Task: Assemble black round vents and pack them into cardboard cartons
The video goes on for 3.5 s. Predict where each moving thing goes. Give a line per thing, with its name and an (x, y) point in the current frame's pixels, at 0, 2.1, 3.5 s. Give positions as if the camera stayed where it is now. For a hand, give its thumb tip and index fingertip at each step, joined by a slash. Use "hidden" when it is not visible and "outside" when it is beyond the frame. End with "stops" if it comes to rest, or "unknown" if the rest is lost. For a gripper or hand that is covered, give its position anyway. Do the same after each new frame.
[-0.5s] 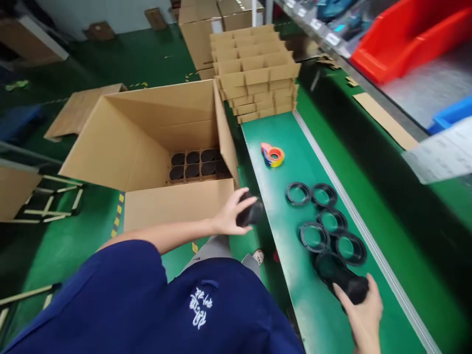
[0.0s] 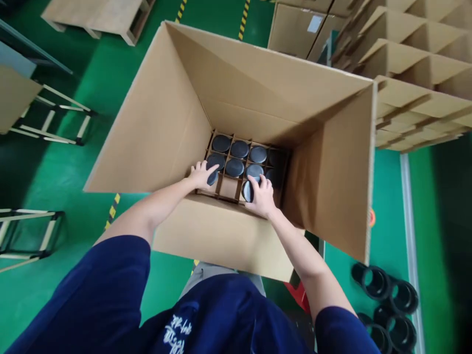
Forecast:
left hand: (209, 188)/(217, 165) (365, 318)/(351, 288) outside
right hand: (246, 204)/(250, 177) outside/(353, 345) outside

